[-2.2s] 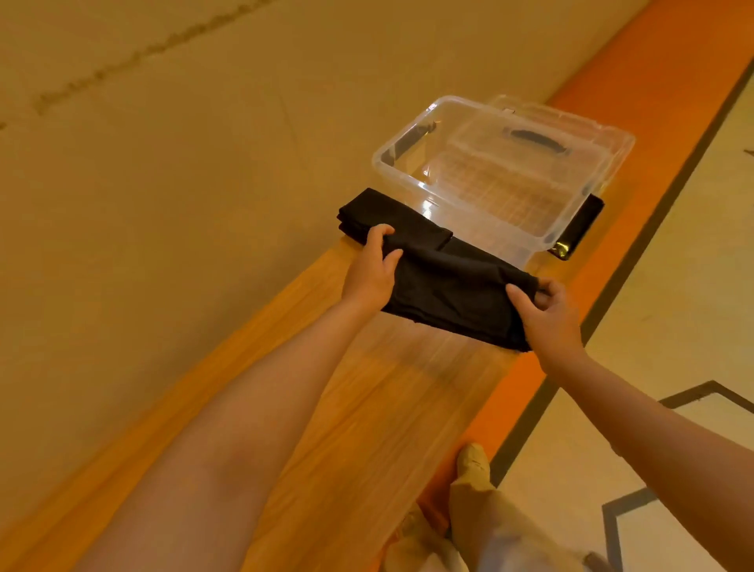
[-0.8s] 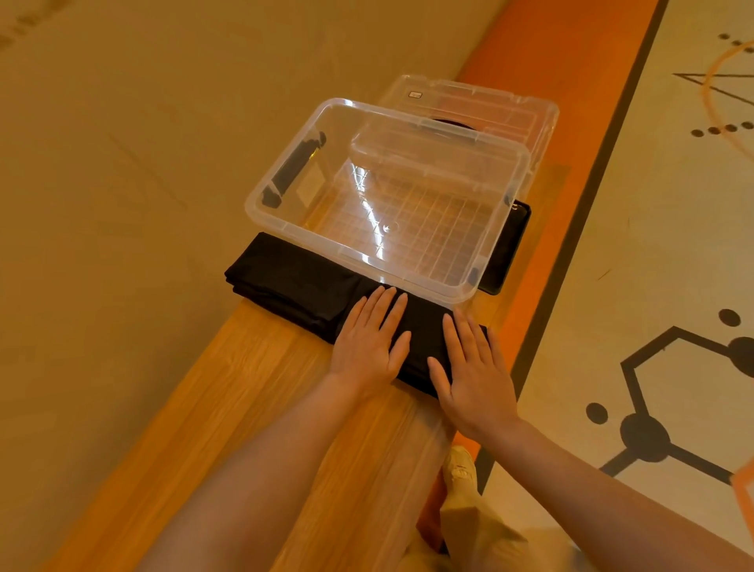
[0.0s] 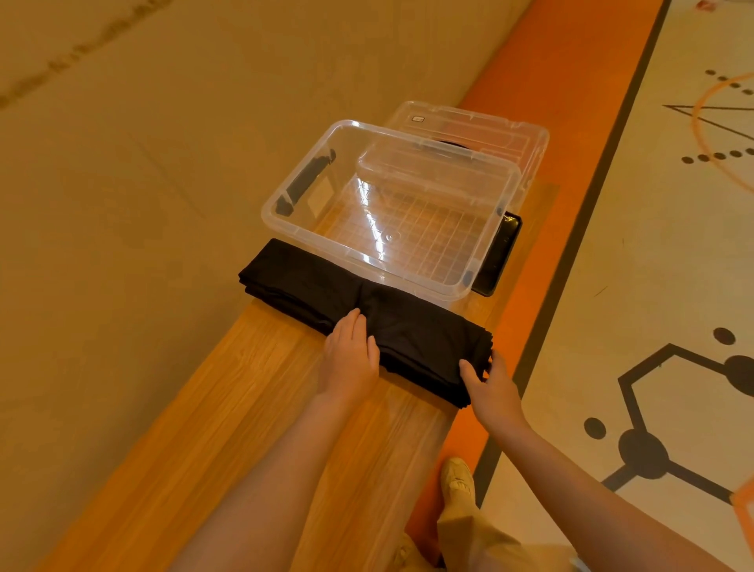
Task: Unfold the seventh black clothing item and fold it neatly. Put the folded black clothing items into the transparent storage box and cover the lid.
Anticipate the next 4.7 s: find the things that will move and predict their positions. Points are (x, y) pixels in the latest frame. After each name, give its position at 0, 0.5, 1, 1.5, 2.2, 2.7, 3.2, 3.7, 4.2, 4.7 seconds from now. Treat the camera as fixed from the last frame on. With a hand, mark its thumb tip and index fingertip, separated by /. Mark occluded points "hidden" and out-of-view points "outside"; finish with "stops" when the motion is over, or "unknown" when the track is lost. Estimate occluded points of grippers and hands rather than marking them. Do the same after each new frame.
folded black garment: (424, 342) (435, 366) (438, 372) (441, 376) (374, 336) (337, 198) (344, 189) (346, 207) stops
left hand: (370, 334)/(363, 312) (384, 362)/(374, 361) (399, 363)/(365, 362) (406, 382)/(391, 367) (311, 351)/(302, 336) (292, 204)/(283, 211) (328, 188)/(317, 202) (324, 209)/(302, 225) (345, 196)/(316, 184) (353, 186)/(321, 197)
right hand: (463, 358)/(488, 342) (486, 363)/(502, 355) (481, 371)/(485, 376) (488, 358)/(495, 350) (439, 305)/(430, 296) (376, 144)/(375, 146) (354, 143)/(358, 147) (357, 167)/(362, 169) (360, 183)/(345, 163) (357, 179)/(344, 175)

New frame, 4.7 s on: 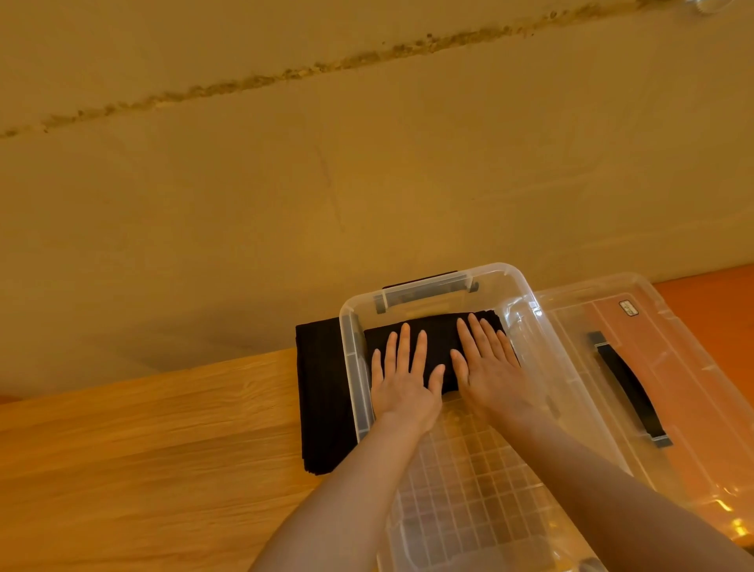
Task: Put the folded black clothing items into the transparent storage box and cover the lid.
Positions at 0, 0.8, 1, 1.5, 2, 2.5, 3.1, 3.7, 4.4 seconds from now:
folded black garment: (328, 393) (328, 393) (324, 383) (341, 392) (258, 427) (168, 492) (169, 497) (175, 524) (197, 449)
left hand: (439, 365)/(419, 325) (314, 339)/(313, 312) (324, 362)/(337, 326) (335, 379)/(350, 344) (241, 425)/(246, 381) (148, 509)/(147, 489) (109, 511)/(103, 498) (125, 540)/(126, 515) (148, 446)/(132, 418)
right hand: (460, 351)/(467, 317) (340, 387)/(353, 351) (278, 423)/(289, 387) (307, 458)/(336, 409) (259, 491)/(261, 434) (186, 518)/(184, 486) (206, 483)/(239, 442) (190, 517)/(219, 481) (239, 419)/(281, 374)

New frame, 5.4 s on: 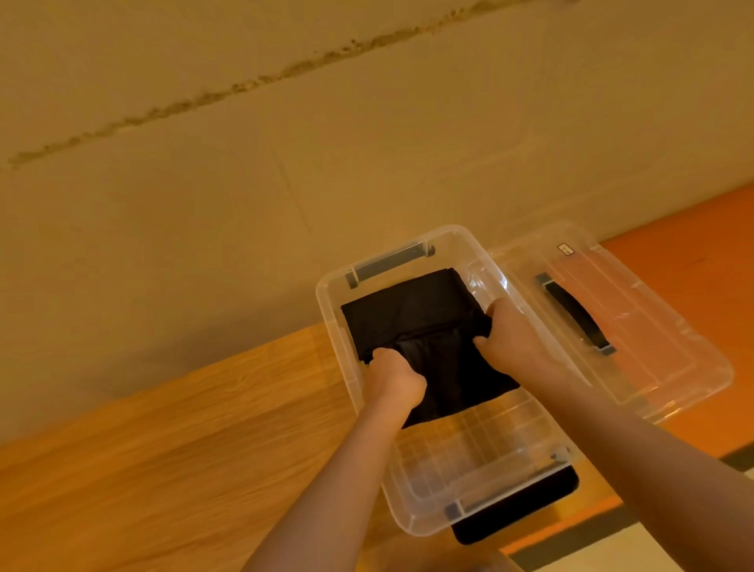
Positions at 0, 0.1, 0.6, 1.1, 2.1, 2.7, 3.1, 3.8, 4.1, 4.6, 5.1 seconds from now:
transparent lid with black handle: (580, 316) (580, 316) (580, 316) (580, 316) (585, 315) (610, 311) (669, 237) (469, 333) (456, 337) (457, 329) (450, 360)
left hand: (412, 380)/(385, 360) (413, 387)/(388, 366) (409, 385)/(397, 330) (428, 368)/(405, 333) (470, 349)/(465, 308) (471, 325)/(468, 290) (475, 281)/(461, 247) (399, 325)/(389, 286) (382, 327)/(378, 289) (357, 315)/(366, 280) (364, 335)/(370, 309)
right hand: (480, 336)/(488, 324) (479, 340)/(487, 326) (475, 364)/(468, 329) (446, 351)/(454, 325) (576, 324)/(575, 303) (606, 312)/(610, 299) (656, 232)/(669, 213) (456, 329)/(467, 317) (444, 347)/(454, 326) (447, 331)/(456, 303) (438, 363)/(455, 340)

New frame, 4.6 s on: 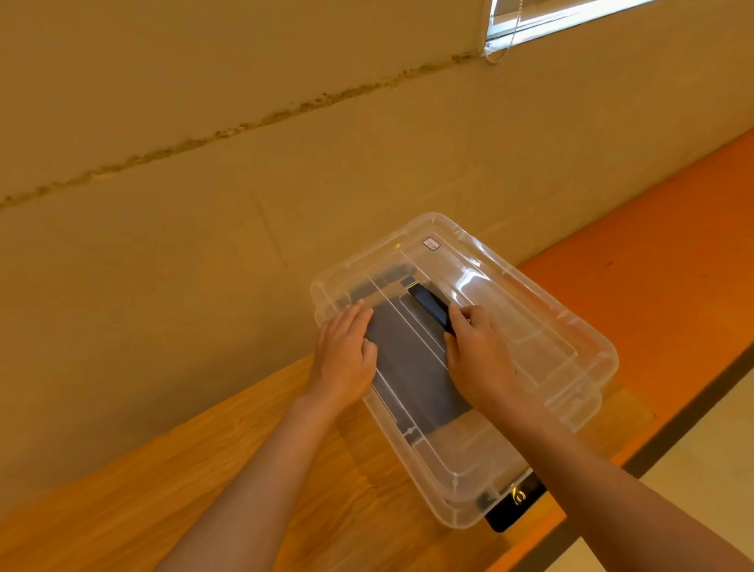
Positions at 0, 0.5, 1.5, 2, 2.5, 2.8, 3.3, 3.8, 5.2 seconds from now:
folded black garment: (395, 321) (395, 321) (269, 410) (210, 466) (191, 504) stops
folded black garment: (429, 387) (429, 387) (350, 391) (287, 432) (264, 467) stops
transparent storage box: (454, 389) (454, 389) (338, 390) (279, 430) (274, 451) stops
transparent lid with black handle: (455, 333) (451, 364) (323, 374) (255, 418) (250, 440) stops
left hand: (365, 331)/(367, 298) (374, 349)/(372, 326) (295, 455)/(287, 437) (224, 455)/(190, 420) (175, 468)/(146, 448) (154, 465)/(134, 492) (150, 474)/(130, 491) (149, 474)/(130, 495) (251, 488)/(211, 445)
right hand: (449, 334)/(451, 308) (445, 365)/(454, 343) (340, 368)/(318, 343) (283, 402)/(279, 361) (344, 350)/(351, 315) (359, 335)/(398, 335) (370, 337)/(396, 347) (371, 339)/(388, 338) (308, 452)/(313, 414)

